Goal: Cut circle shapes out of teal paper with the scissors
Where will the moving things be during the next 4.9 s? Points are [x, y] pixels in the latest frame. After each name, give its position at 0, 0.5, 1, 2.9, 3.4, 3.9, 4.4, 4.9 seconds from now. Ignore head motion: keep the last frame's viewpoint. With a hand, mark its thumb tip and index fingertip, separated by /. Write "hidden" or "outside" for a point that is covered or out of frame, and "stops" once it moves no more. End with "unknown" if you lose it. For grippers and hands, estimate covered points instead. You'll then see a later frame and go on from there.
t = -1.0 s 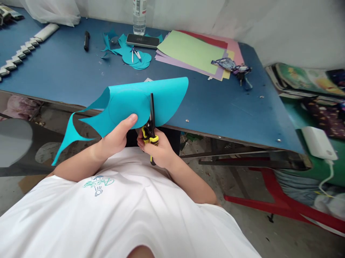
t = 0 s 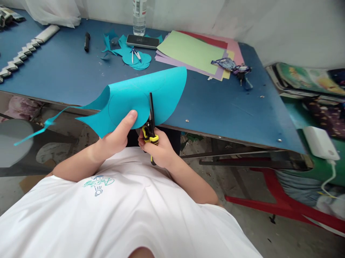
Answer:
teal paper sheet: [137, 97] [140, 94] [137, 95] [140, 92] [141, 90] [142, 87] [131, 95] [139, 98]
left hand: [137, 117]/[136, 109] [135, 115]/[134, 106] [131, 119]/[133, 112] [128, 124]/[120, 115] unknown

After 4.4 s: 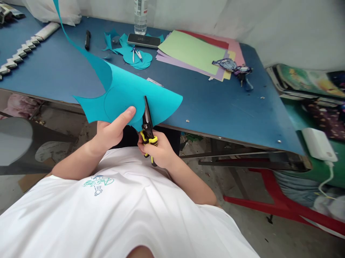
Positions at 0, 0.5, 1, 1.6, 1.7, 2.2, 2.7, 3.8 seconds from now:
teal paper sheet: [132, 95] [140, 98] [141, 101] stops
left hand: [132, 113]/[132, 98] [135, 116]/[134, 109] [139, 117]/[139, 116] [138, 122]/[135, 115] [139, 121]/[137, 118] [139, 123]/[138, 117] [140, 123]/[138, 116] [136, 124]/[127, 116]
right hand: [140, 148]/[141, 145] [141, 149]/[139, 143] [142, 148]/[137, 135] [142, 148]/[139, 139] [143, 148]/[139, 139] stops

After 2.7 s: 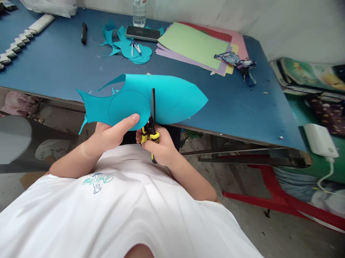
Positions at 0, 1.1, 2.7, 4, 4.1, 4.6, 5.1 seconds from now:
left hand: [139, 120]/[137, 112] [135, 121]/[126, 113] unknown

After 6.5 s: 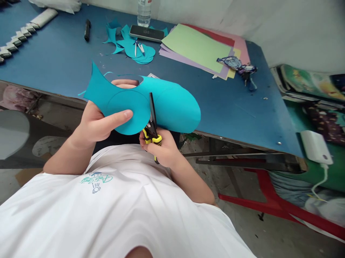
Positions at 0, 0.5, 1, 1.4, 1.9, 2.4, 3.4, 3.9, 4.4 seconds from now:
teal paper sheet: [143, 102] [143, 103] [143, 102] [143, 102] [143, 102] [144, 99] [148, 89] [147, 92] [148, 99]
left hand: [128, 125]/[127, 101] [127, 124]/[128, 100] [125, 120]/[128, 100] [124, 125]/[119, 109] [125, 125]/[126, 105] [125, 117]/[129, 102] [134, 107]/[115, 117] [142, 119]/[128, 114] [151, 118]/[120, 123]

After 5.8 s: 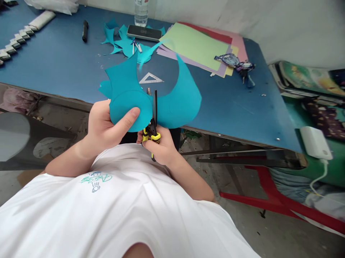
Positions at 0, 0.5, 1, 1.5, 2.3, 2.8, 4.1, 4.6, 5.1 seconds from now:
left hand: [147, 127]/[124, 127] [146, 125]/[122, 126] [138, 132]/[118, 124] [140, 115]/[110, 125] [141, 114]/[109, 124] [139, 119]/[118, 123] [136, 108]/[111, 116] [145, 114]/[113, 124] [146, 113]/[113, 126]

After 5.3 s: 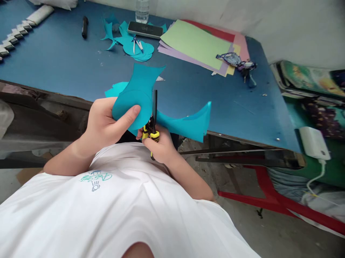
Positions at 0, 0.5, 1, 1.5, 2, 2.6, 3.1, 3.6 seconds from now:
left hand: [147, 112]/[118, 126] [148, 112]/[116, 127] [144, 108]/[113, 125] [143, 109]/[111, 124] [148, 114]/[107, 122] [147, 111]/[107, 122] [139, 97]/[117, 110] [145, 106]/[119, 121]

